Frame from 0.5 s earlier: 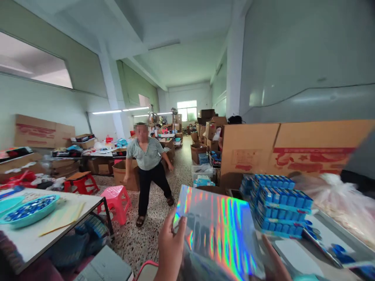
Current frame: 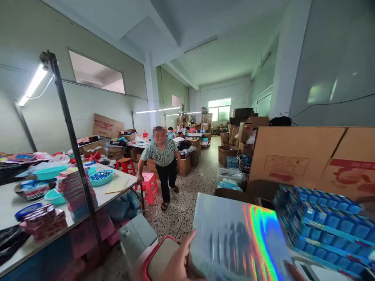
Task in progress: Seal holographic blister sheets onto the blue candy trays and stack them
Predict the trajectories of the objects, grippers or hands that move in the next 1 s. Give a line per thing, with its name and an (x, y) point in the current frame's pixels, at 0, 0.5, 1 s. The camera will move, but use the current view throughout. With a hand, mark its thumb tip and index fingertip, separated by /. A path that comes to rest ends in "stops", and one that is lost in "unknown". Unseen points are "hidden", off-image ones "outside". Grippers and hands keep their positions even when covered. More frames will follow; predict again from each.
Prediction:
holographic sticker sheet: (239, 242) (258, 274) outside
left hand: outside/(195, 232) outside/(207, 253) outside

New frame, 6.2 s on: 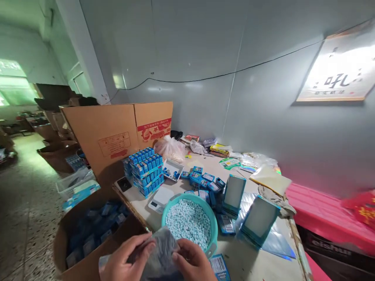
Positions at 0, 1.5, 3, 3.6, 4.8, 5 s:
holographic sticker sheet: (157, 256) (148, 198) (112, 239) (122, 196) (144, 188) (150, 186)
right hand: (175, 255)/(172, 252) (151, 177)/(150, 174) (139, 231)/(133, 232) (114, 221)/(118, 198) (154, 173)/(154, 171) (157, 172)/(157, 171)

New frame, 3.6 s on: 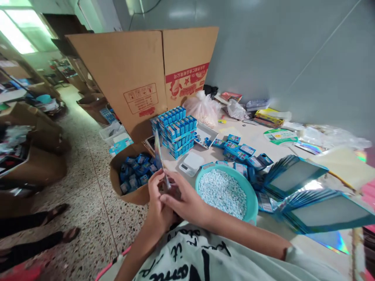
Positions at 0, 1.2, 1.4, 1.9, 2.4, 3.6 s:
holographic sticker sheet: (162, 164) (185, 158) (191, 156) (190, 133) (212, 180) (189, 156)
small clear sticker strip: hidden hidden hidden hidden (178, 110) (180, 119)
left hand: (171, 191)/(164, 175) (184, 147)/(188, 141) (190, 151)/(193, 147) (181, 121)/(181, 118) (176, 107)/(175, 103) (180, 115)/(179, 115)
right hand: (163, 199)/(162, 172) (203, 144)/(201, 141) (206, 143)/(204, 141) (205, 123)/(207, 122) (230, 177)/(235, 181) (180, 122)/(183, 128)

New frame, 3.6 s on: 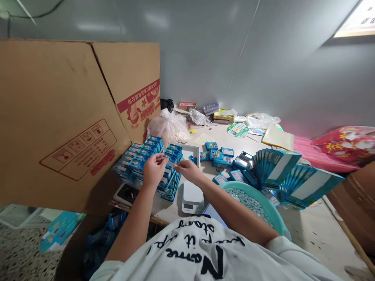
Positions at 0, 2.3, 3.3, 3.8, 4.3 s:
holographic sticker sheet: (216, 215) (234, 216) (242, 208) (239, 203) (231, 207)
right hand: (172, 166)/(178, 172) (262, 222)/(268, 216) (260, 216)/(258, 215) (251, 199)/(246, 207) (242, 198)/(239, 202)

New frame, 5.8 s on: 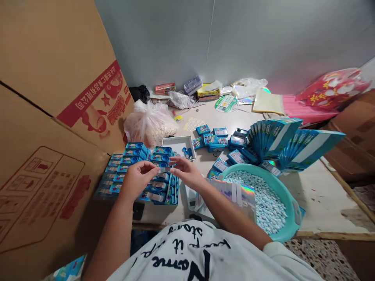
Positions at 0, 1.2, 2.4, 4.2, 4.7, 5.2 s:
holographic sticker sheet: (233, 200) (233, 200) (219, 197) (206, 185) (210, 190) (215, 195)
small clear sticker strip: hidden hidden hidden (239, 222) (171, 214) outside
left hand: (160, 168)/(156, 169) (162, 160)/(159, 158) (164, 171)/(167, 170) (233, 235)/(240, 231) (165, 218)/(159, 217) outside
right hand: (170, 170)/(169, 161) (169, 165)/(171, 171) (254, 195)/(258, 196) (233, 198)/(226, 184) unknown

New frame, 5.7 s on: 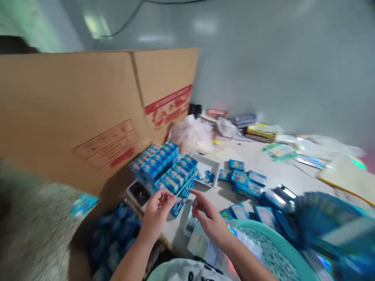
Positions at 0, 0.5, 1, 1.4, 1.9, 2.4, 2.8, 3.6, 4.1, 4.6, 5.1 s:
holographic sticker sheet: (220, 246) (220, 246) (220, 246) (220, 246) (217, 239) (213, 234) (222, 240) (214, 235) (212, 244) (212, 251) (208, 232)
small clear sticker strip: (184, 201) (195, 162) (192, 159) hidden hidden hidden hidden hidden hidden hidden hidden
left hand: (175, 194)/(173, 197) (193, 158)/(191, 158) (189, 158)/(191, 155) (188, 160)/(187, 146) (174, 156)/(175, 153) (208, 223)/(213, 232) (228, 236)/(237, 239) (216, 237)/(229, 229) (214, 242)/(220, 234) (208, 255)/(221, 252) (213, 260)/(211, 262)
right hand: (194, 208)/(190, 191) (197, 165)/(196, 167) (194, 164)/(198, 159) (193, 166)/(200, 166) (222, 219)/(230, 230) (241, 259)/(256, 242) (250, 254)/(252, 241) (226, 246)/(218, 244) (223, 244)/(218, 241) (224, 255)/(220, 252) (250, 246)/(244, 245)

